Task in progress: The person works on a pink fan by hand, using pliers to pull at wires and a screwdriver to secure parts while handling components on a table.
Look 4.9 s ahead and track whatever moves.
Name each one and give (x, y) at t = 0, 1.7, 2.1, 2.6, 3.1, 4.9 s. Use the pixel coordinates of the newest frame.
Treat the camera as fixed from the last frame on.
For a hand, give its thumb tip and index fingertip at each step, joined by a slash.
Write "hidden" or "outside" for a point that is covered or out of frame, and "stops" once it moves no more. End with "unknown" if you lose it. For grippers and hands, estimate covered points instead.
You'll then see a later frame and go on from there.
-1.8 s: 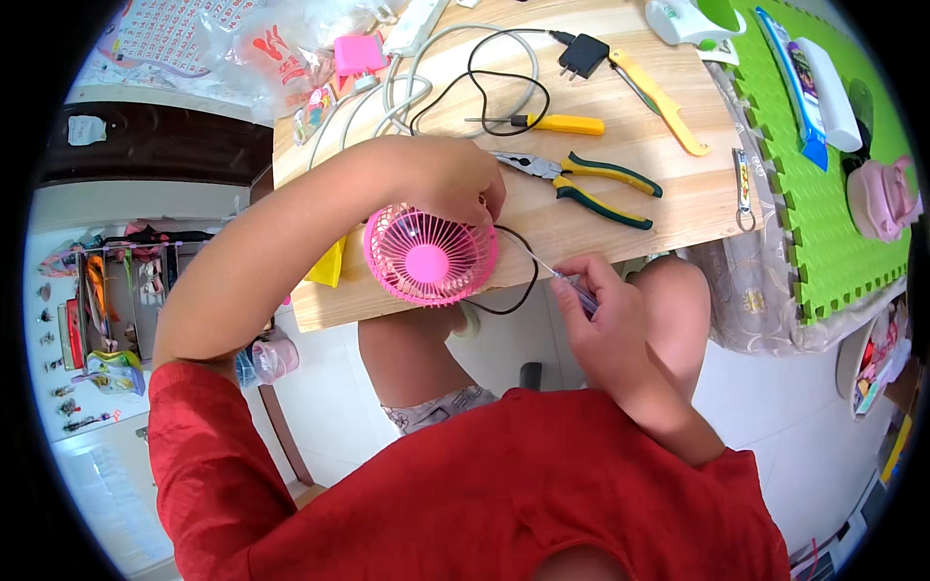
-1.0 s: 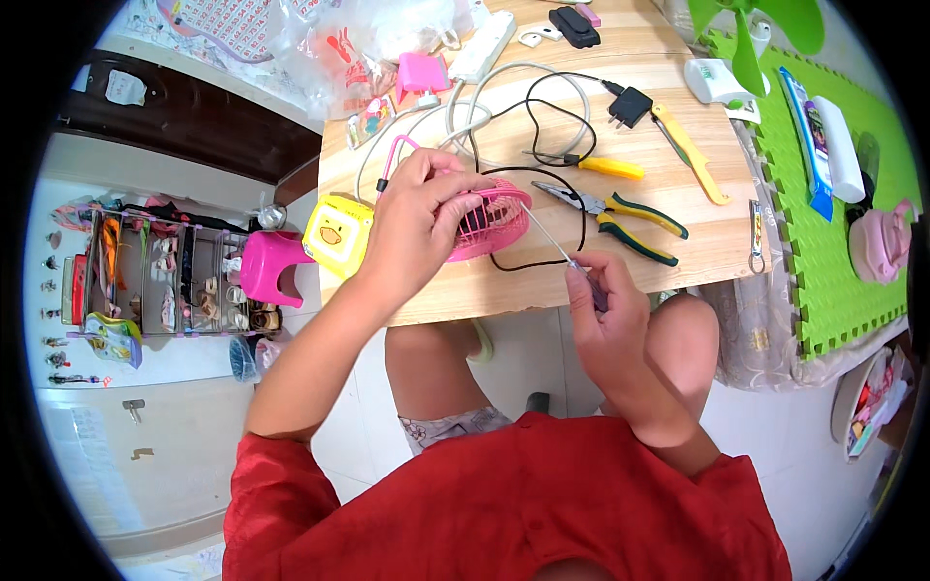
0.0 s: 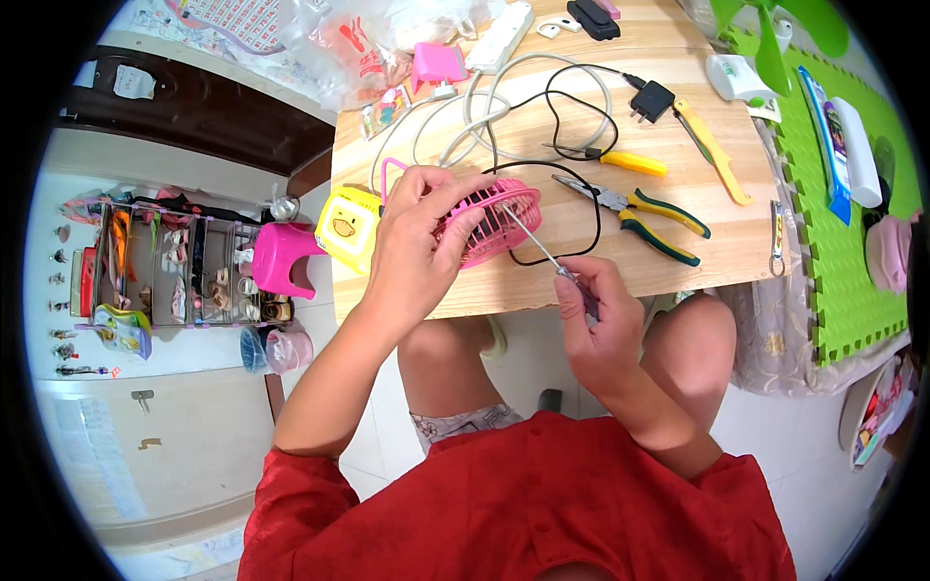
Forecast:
pink desk fan: (488, 219) (496, 238) (481, 247) (472, 238) (474, 238) (505, 245)
clear-handled screwdriver: (561, 270) (562, 241) (552, 238) (546, 212) (528, 246) (559, 250)
left hand: (475, 212)/(482, 181) (482, 201)/(487, 196) (457, 199)/(467, 188) (453, 214)/(459, 207) (436, 211)/(440, 190) (466, 235)/(465, 221)
right hand: (563, 275)/(568, 264) (567, 250)/(570, 236) (562, 247)/(562, 240) (554, 218)/(550, 212) (532, 251)/(536, 242) (568, 253)/(567, 238)

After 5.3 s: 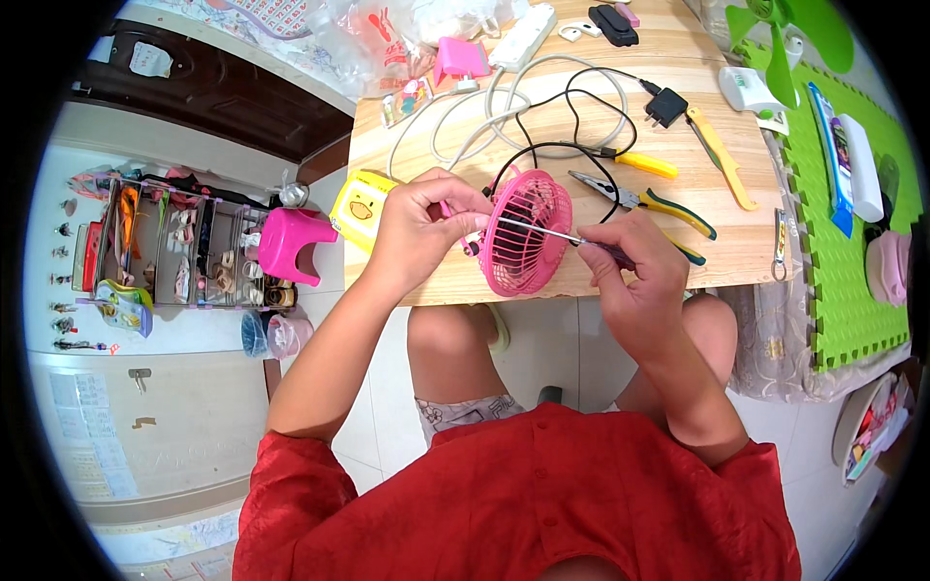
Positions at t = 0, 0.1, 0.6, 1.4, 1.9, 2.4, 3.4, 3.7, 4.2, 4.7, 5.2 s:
right hand: (585, 243)/(586, 232) (584, 244)/(586, 232) (588, 241)/(590, 227) (592, 241)/(590, 225) (591, 259)/(575, 244) (579, 246)/(593, 238) (586, 231)/(605, 236) (577, 238)/(596, 239) (583, 233)/(595, 241) (676, 238)/(676, 234) (650, 239)/(669, 203)

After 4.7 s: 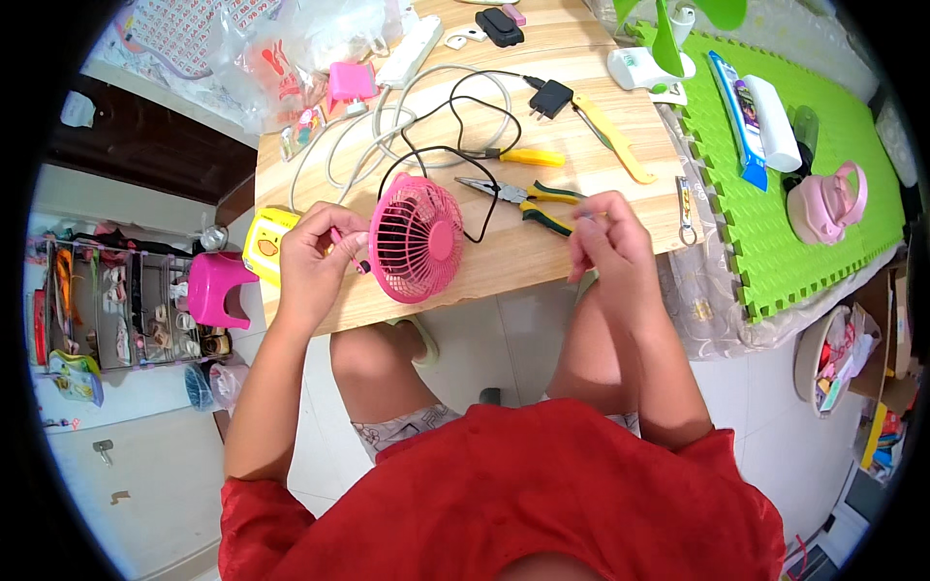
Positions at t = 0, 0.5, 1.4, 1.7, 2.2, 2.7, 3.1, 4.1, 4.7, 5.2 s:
pink desk fan: (414, 238) (426, 239) (488, 215) stops
clear-handled screwdriver: hidden hidden (584, 180) (566, 202) (532, 244) (494, 290) (462, 295) (460, 264) hidden hidden
green and yellow pliers: (529, 199) (543, 207) (565, 204) (468, 250) (471, 244) (455, 246) (442, 263) (461, 271) (568, 226) (589, 169)
yellow-handled screwdriver: (523, 155) (523, 155) (523, 155) (523, 155) (523, 155) (523, 155) (531, 156) (594, 204) (591, 218) (598, 196)
left hand: (368, 234)/(366, 224) (383, 245)/(370, 223) (446, 221)/(436, 190) (490, 242)/(499, 218) (473, 229)/(502, 228) (471, 249)/(489, 219) (467, 273)/(484, 250) (470, 284)/(474, 271) (589, 235)/(575, 231) (599, 175)/(591, 189)
right hand: (572, 223)/(573, 219) (553, 229)/(569, 191) (536, 219)/(544, 203) (465, 300)/(499, 219) (459, 306)/(488, 240) (518, 261)/(503, 254) (559, 154)/(565, 145) (613, 222)/(597, 212) (596, 245)/(598, 234) (621, 198)/(627, 202)

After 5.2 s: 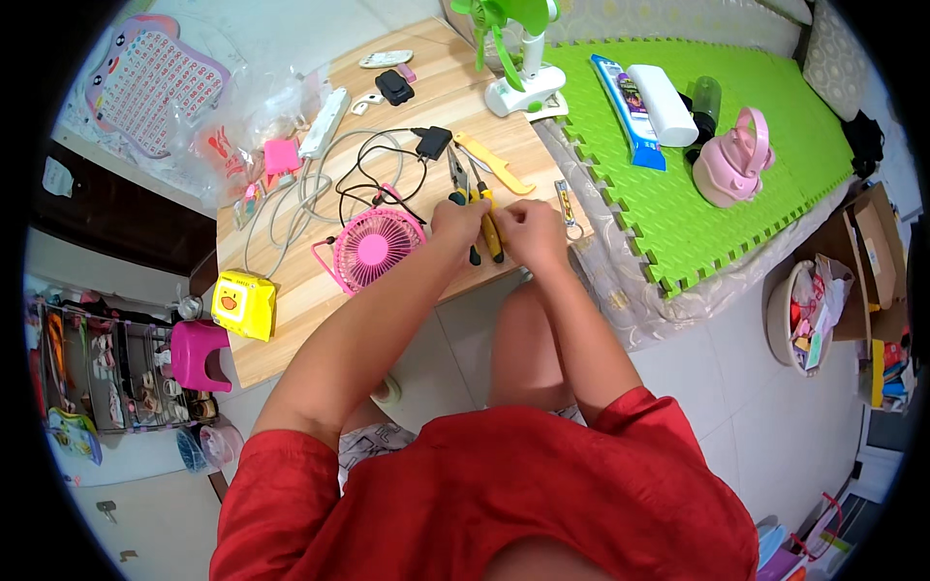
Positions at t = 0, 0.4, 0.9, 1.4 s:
green and yellow pliers: (469, 196) (461, 190) (470, 189) (448, 195)
yellow-handled screwdriver: (490, 218) (506, 200) stops
nail clipper with key ring: (567, 206) (562, 200) (529, 189) (504, 184)
left hand: (485, 200)/(480, 213) (475, 202)/(467, 205) (471, 199)/(452, 190) (368, 186)/(370, 198)
right hand: (504, 214)/(513, 217) (559, 207)/(571, 197) (526, 196)/(533, 190) (498, 215)/(497, 206)

